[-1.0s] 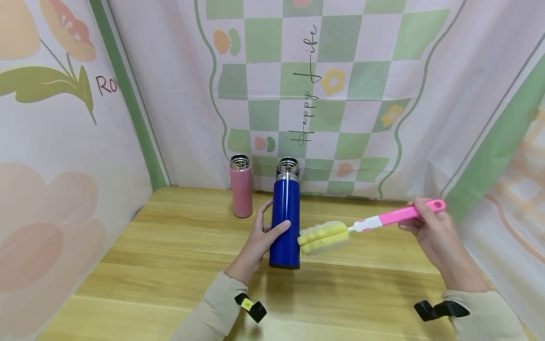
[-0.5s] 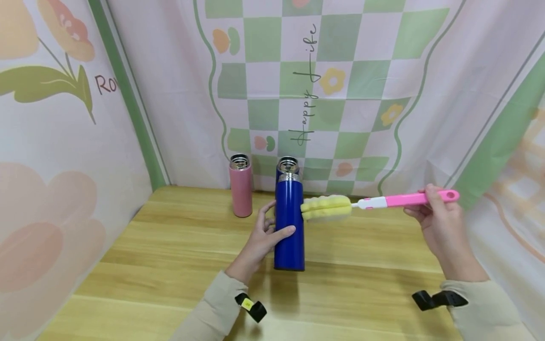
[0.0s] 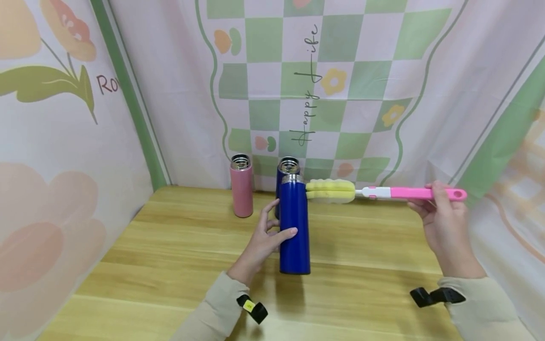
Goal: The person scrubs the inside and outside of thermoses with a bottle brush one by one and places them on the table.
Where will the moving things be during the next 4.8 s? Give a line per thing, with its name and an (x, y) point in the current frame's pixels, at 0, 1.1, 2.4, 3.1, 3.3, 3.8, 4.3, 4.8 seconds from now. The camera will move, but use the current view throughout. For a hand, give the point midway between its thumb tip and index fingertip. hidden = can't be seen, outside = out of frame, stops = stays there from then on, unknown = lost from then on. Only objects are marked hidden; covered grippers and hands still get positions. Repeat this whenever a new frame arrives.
blue thermos: (294, 227) (285, 221) (282, 217) (287, 222) (288, 223) (291, 224) (291, 220) (286, 215)
bottle brush with pink handle and yellow sponge: (381, 193) (370, 205) (368, 226) (376, 209) (378, 202) (384, 192) (379, 195) (374, 208)
left hand: (297, 212) (286, 206) (285, 205) (294, 210) (295, 211) (298, 212) (294, 209) (288, 205)
right hand: (440, 185) (426, 193) (416, 204) (432, 196) (435, 193) (445, 189) (437, 190) (431, 200)

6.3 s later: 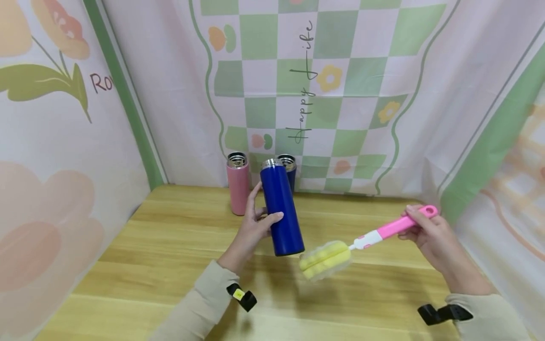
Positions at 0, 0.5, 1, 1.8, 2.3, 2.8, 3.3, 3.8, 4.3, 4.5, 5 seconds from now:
blue thermos: (281, 209) (283, 207) (283, 204) (282, 207) (280, 206) (279, 205) (282, 206) (287, 209) (287, 214) (290, 214) (293, 215)
bottle brush with pink handle and yellow sponge: (370, 239) (355, 238) (342, 239) (360, 240) (363, 240) (358, 239) (343, 243) (337, 246) (354, 246) (357, 247) (362, 249)
left hand: (281, 196) (284, 195) (282, 193) (283, 195) (282, 195) (282, 194) (283, 194) (288, 197) (290, 202) (293, 203) (300, 209)
right hand: (417, 213) (403, 213) (388, 217) (409, 219) (414, 219) (410, 220) (393, 222) (381, 224) (400, 224) (403, 226) (408, 228)

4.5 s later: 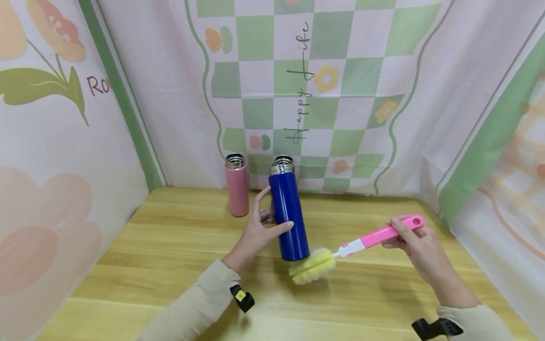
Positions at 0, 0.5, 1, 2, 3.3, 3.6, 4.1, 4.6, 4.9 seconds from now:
blue thermos: (289, 214) (292, 215) (301, 212) (320, 200) (324, 192) stops
bottle brush with pink handle and yellow sponge: (355, 246) (360, 248) (363, 249) (372, 247) (386, 234) (389, 230) (395, 222) (397, 217) (395, 214)
left hand: (291, 203) (298, 209) (310, 212) (330, 201) (331, 193) (332, 192) (330, 193) (326, 203) (326, 210)
right hand: (401, 225) (405, 228) (409, 227) (419, 226) (436, 219) (439, 217) (444, 215) (444, 214) (437, 216)

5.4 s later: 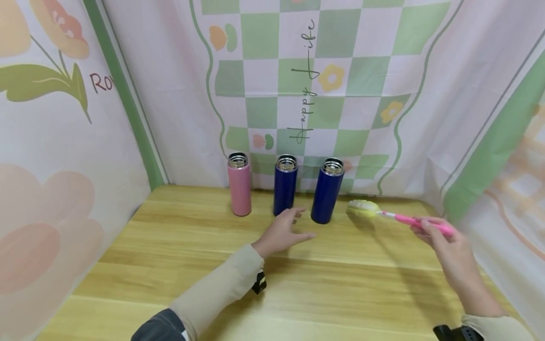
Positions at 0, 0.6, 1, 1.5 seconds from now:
bottle brush with pink handle and yellow sponge: (394, 217) (391, 223) (389, 231) (383, 242)
left hand: (322, 221) (292, 228) (284, 228) (273, 232)
right hand: (428, 223) (423, 230) (419, 246) (408, 262)

